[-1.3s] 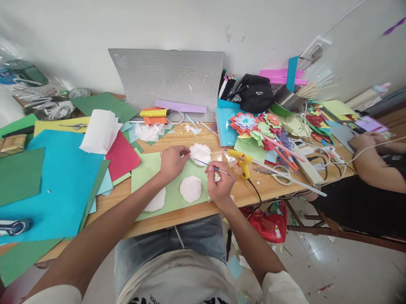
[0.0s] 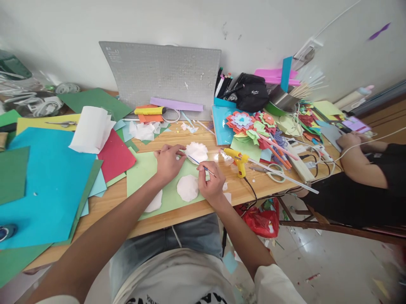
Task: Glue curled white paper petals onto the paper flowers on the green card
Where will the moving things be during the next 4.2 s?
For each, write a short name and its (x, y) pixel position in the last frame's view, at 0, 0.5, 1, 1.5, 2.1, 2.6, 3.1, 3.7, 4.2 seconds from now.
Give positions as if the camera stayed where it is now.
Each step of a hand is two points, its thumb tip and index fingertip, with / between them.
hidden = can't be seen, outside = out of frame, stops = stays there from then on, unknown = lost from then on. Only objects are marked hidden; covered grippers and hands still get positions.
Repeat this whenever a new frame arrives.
thin blue paintbrush: (203, 166) (203, 166) (202, 166) (201, 166) (202, 167) (205, 170) (177, 188) (173, 189) (173, 187)
left hand: (184, 156)/(186, 150) (184, 156)/(186, 151) (184, 156)/(186, 150) (184, 156)/(186, 151) (183, 156)/(186, 150) (183, 155)/(186, 151) (169, 132)/(173, 130) (183, 125)/(185, 127) (176, 139)/(176, 140)
right hand: (203, 168)/(199, 167) (203, 168)/(198, 167) (202, 168)/(198, 167) (201, 168)/(198, 166) (202, 169)/(199, 167) (204, 172)/(202, 170) (180, 194)/(173, 189) (176, 194)/(171, 188) (206, 198)/(214, 180)

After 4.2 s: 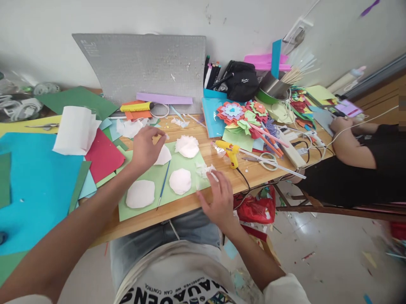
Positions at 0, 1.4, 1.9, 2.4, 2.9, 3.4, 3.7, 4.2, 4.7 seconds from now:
flat white paper petal: (214, 190) (214, 190) (214, 190) (214, 190) (218, 178) (152, 137) stops
clump of white paper scraps: (206, 171) (201, 132) (178, 124) stops
left hand: (163, 136)/(164, 137) (155, 157)/(157, 158) (155, 158)/(158, 159) (157, 157)/(158, 157) stops
right hand: (197, 192)/(204, 174) (197, 127)/(199, 135) (175, 113)/(180, 120) (229, 183)/(220, 173) (221, 176)/(215, 173) (160, 126)/(153, 119) (217, 157)/(207, 152) (214, 167)/(210, 169) (185, 120)/(183, 119)

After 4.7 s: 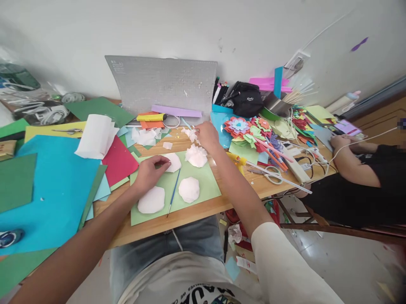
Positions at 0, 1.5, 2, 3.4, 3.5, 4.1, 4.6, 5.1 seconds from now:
yellow hot glue gun: (239, 160) (239, 160) (239, 160) (239, 160) (239, 160) (237, 161) (223, 166) (206, 166)
left hand: (171, 163)/(169, 164) (188, 161)/(185, 163) (188, 164)/(184, 165) (186, 166)/(184, 167) (185, 164)/(183, 165) (187, 156)/(186, 158) (183, 158)/(183, 159) (183, 159)/(184, 160)
right hand: (196, 130)/(193, 130) (188, 163)/(187, 165) (189, 164)/(186, 166) (202, 172)/(199, 173) (217, 183)/(215, 183) (233, 165)/(238, 163) (220, 172)/(218, 168) (205, 171)/(205, 170)

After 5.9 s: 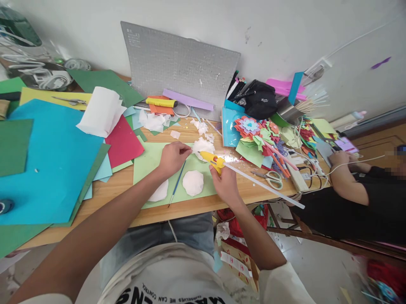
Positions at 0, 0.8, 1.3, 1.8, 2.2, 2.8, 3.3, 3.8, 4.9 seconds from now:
yellow hot glue gun: (214, 161) (215, 161) (220, 162) (250, 167) (246, 165) (245, 168) (250, 167) stops
small curled white paper petal: (193, 150) (193, 150) (193, 150) (193, 149) (195, 147) (200, 144) (199, 146) (201, 150) (189, 141)
left hand: (191, 151)/(192, 152) (191, 151)/(191, 152) (190, 151)/(191, 152) (191, 150)/(191, 152) (193, 148)/(191, 150) (201, 145)/(198, 146) (201, 147)/(196, 147) (202, 151)/(200, 151) (192, 142)/(187, 144)
right hand: (211, 166)/(211, 165) (212, 165)/(211, 163) (215, 166)/(214, 167) (245, 169)/(243, 167) (240, 170)/(241, 170) (240, 176)/(246, 172) (227, 176)/(226, 172) (204, 152)/(200, 155) (186, 186)/(181, 184)

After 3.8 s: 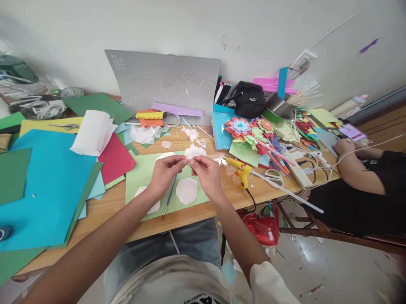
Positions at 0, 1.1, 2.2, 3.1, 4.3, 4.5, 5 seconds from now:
thin blue paintbrush: (170, 195) (170, 195) (165, 204) (213, 163) (205, 165) stops
small curled white paper petal: (188, 158) (176, 150) (188, 151) (190, 155) stops
left hand: (189, 159)/(189, 159) (179, 151)/(176, 153) (189, 152)/(187, 152) (189, 155)/(187, 155) stops
right hand: (191, 159)/(189, 163) (179, 195)/(175, 194) (167, 204)/(169, 208) (212, 163)/(209, 164) (204, 166)/(200, 164) stops

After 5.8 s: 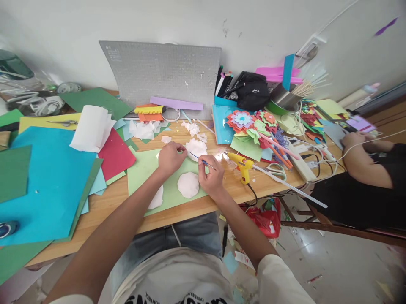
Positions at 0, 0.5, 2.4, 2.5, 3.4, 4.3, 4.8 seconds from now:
thin blue paintbrush: (202, 160) (202, 161) (210, 164) (212, 167) (166, 181) (169, 184) (169, 184)
left hand: (185, 151)/(186, 152) (186, 151)/(186, 152) (177, 142)/(176, 147) unknown
right hand: (202, 162)/(197, 162) (203, 162)/(198, 162) (208, 165)/(204, 163) (211, 169)/(207, 165) (170, 192)/(166, 188) (173, 142)/(175, 134) (168, 146)/(169, 147)

